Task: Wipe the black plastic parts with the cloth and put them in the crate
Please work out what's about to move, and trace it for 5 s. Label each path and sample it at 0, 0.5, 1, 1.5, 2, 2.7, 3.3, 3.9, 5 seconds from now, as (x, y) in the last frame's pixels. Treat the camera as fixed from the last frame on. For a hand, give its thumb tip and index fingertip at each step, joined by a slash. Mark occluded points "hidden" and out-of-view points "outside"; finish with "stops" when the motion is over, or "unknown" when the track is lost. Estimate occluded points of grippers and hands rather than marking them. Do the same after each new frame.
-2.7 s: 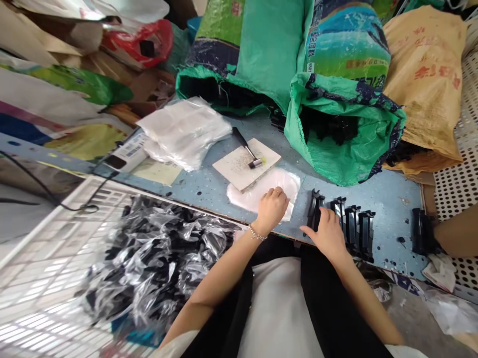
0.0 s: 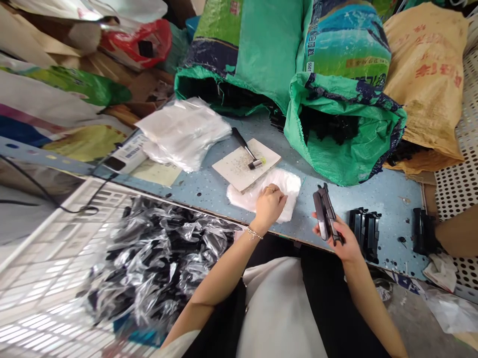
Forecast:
black plastic part: (326, 214) (303, 210) (306, 214) (296, 203) (225, 255) hidden hidden hidden hidden
black plastic part: (357, 228) (357, 228) (357, 228) (357, 228) (361, 223) (323, 208) (303, 210) (313, 213) (305, 219)
clear plastic bag: (276, 191) (276, 194) (277, 194) (284, 196) (224, 242) hidden hidden hidden hidden
clear plastic bag: hidden hidden hidden hidden hidden (277, 193) (277, 194) (277, 198) (295, 207)
left hand: (284, 196)/(283, 201) (265, 198)/(275, 197) (272, 193)/(281, 188) (280, 218)/(300, 206) (204, 257)/(213, 239) (281, 205)/(281, 202) (278, 195)/(281, 197) (265, 208)/(276, 187) (287, 241)/(312, 226)
right hand: (328, 220)/(319, 211) (308, 215)/(302, 212) (312, 216)/(302, 213) (303, 207)/(296, 210) (340, 225)/(342, 209) (332, 220)/(325, 227) (314, 217)/(307, 222) (322, 216)/(304, 222) (311, 221)/(302, 231)

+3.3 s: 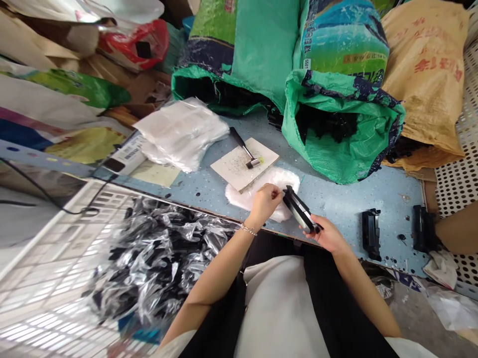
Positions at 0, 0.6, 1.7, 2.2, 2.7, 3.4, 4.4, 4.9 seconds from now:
black plastic part: (300, 210) (311, 212) (302, 218) hidden hidden hidden hidden hidden
black plastic part: (371, 234) (371, 234) (371, 234) (371, 234) (332, 208) (314, 177) (302, 224) (302, 217)
clear plastic bag: (275, 194) (275, 198) (293, 207) hidden hidden hidden hidden hidden
clear plastic bag: hidden hidden hidden hidden hidden (277, 194) (274, 197) (290, 200)
left hand: (276, 195)/(279, 197) (263, 208)/(274, 187) (285, 241)/(309, 226) unknown
right hand: (312, 217)/(306, 221) (321, 215)/(302, 222) (309, 220)/(300, 231) (344, 226)/(347, 210) (335, 235)/(318, 229) (315, 189)/(308, 189) (314, 224)/(297, 231) (305, 215)/(297, 225)

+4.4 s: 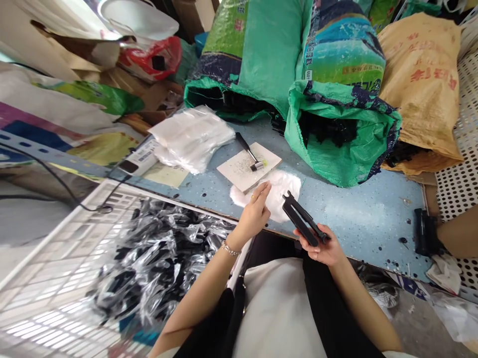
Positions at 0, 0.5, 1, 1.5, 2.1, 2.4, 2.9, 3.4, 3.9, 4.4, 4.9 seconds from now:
black plastic part: hidden hidden hidden hidden (339, 199) (348, 207) (334, 207) (358, 216) stops
black plastic part: hidden hidden hidden hidden hidden hidden hidden (346, 141) (403, 161) (336, 184) (351, 200)
clear plastic bag: (276, 197) (292, 200) hidden hidden hidden hidden hidden hidden hidden hidden hidden
left hand: (263, 209)/(273, 184) (285, 233)/(305, 216) unknown
right hand: (314, 224)/(298, 231) (306, 215)/(298, 225) (310, 215)/(301, 205) (344, 127)/(344, 126) (342, 205)/(332, 211) (349, 191)/(343, 204) (336, 161)/(334, 165) (337, 178)/(331, 179) (344, 186)/(336, 194) (334, 174)/(327, 176) (331, 146)/(334, 136)

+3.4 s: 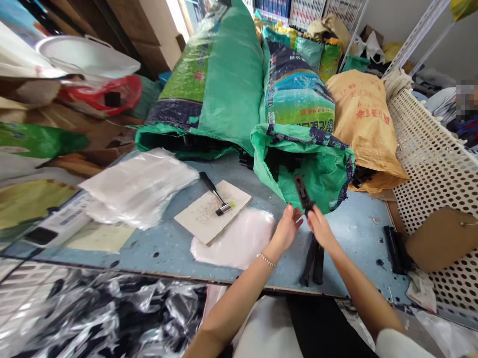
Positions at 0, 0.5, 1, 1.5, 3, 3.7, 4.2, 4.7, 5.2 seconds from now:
black plastic part: (302, 194) (308, 255) (292, 247) (324, 276) stops
black plastic part: hidden hidden hidden (302, 172) (281, 236) (284, 242) (315, 264) stops
black plastic part: hidden hidden hidden hidden hidden hidden (296, 189) (306, 268) (280, 242)
left hand: (294, 210)/(298, 209) (302, 233)/(305, 234) (298, 235)/(294, 229) (298, 233)/(298, 221) (280, 222)/(286, 222) (283, 231)/(275, 221) (289, 217)/(280, 203) (299, 243)/(289, 218) (279, 233)/(271, 218)
right hand: (309, 211)/(305, 211) (313, 226)/(308, 233) (303, 211)/(298, 211) (300, 178)/(302, 168) (282, 261)/(286, 258) (292, 201)/(292, 202) (304, 205)/(304, 196) (305, 225)/(305, 221) (292, 241)/(292, 245)

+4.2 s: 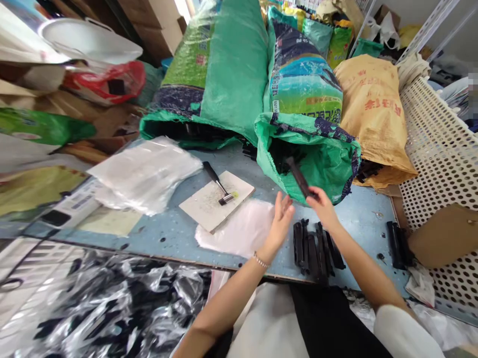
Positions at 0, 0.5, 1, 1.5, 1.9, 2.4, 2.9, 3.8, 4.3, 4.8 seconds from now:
black plastic part: (299, 179) (307, 257) (282, 231) (296, 247) (302, 262) stops
black plastic part: hidden hidden hidden hidden hidden (291, 234) (270, 241) (281, 242) (287, 215) (278, 207)
left hand: (291, 208)/(283, 194) (301, 234)/(291, 209) (281, 223)/(273, 208) (290, 243)/(291, 223) (289, 236)/(290, 218) (298, 236)/(292, 212) (275, 232)/(275, 224) (275, 235)/(282, 232) (256, 229)/(257, 237) (244, 233)/(255, 227)
right hand: (306, 197)/(307, 188) (307, 216)/(307, 212) (294, 232)/(294, 235) (296, 173)/(293, 171) (290, 169)/(284, 164) (305, 228)/(299, 218) (279, 273)/(284, 264) (292, 271)/(295, 242) (288, 232)/(284, 228) (280, 223)/(276, 222)

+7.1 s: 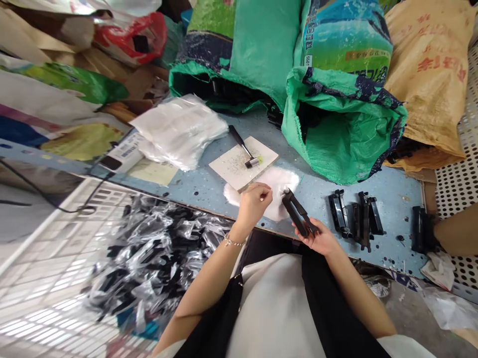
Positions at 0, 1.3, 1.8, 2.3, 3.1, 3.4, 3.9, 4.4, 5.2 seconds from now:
black plastic part: (361, 221) (361, 221) (361, 221) (361, 221) (361, 221) (361, 221) (361, 213) (330, 211) (306, 209)
black plastic part: (340, 213) (340, 213) (335, 206) (332, 205) (301, 210) (299, 204) (215, 272) hidden hidden
black plastic part: (299, 214) (295, 205) (225, 272) hidden hidden hidden hidden hidden hidden
clear plastic bag: (275, 194) (289, 198) (232, 253) hidden hidden hidden hidden hidden hidden
clear plastic bag: hidden hidden hidden hidden (276, 194) (290, 196) (223, 269) hidden hidden
left hand: (271, 192)/(273, 197) (283, 230)/(305, 221) (233, 275)/(243, 263) unknown
right hand: (307, 217)/(300, 222) (303, 206)/(297, 217) (319, 216)/(319, 202) (332, 216)/(326, 214) (308, 214)/(296, 218) (305, 209)/(292, 217) (346, 217)/(349, 205) (309, 230)/(311, 234) (312, 219)/(305, 218)

